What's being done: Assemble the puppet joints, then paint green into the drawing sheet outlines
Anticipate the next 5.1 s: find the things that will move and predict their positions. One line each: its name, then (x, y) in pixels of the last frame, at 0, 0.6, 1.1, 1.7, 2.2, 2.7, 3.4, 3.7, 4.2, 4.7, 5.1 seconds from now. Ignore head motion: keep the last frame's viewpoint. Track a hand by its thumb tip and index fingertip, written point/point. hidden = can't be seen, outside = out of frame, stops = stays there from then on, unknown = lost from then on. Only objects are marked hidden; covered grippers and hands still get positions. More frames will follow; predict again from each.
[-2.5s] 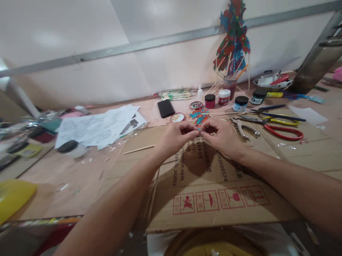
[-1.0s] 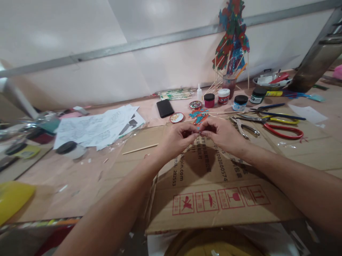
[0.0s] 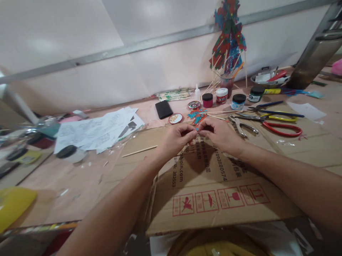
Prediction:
left hand: (199, 133)/(198, 139) (200, 130)/(197, 137) (200, 131)/(199, 136) (199, 131)/(199, 136) (196, 132)/(201, 131) (197, 135)/(201, 134) (199, 132)/(200, 139) (198, 132)/(199, 140) (198, 130)/(198, 139) (199, 131)/(197, 141) (196, 136)/(200, 138)

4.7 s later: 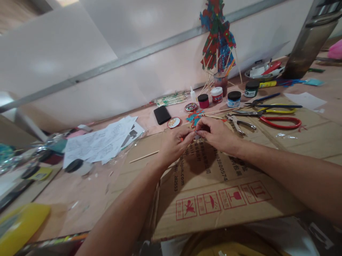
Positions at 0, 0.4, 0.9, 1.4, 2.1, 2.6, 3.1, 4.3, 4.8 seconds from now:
left hand: (195, 133)/(195, 143) (193, 138)/(198, 139) (194, 139)/(199, 139) (192, 136)/(198, 136) (193, 135)/(200, 136) (192, 136)/(200, 139) (195, 134)/(199, 136) (195, 134)/(199, 136) (194, 133)/(197, 133)

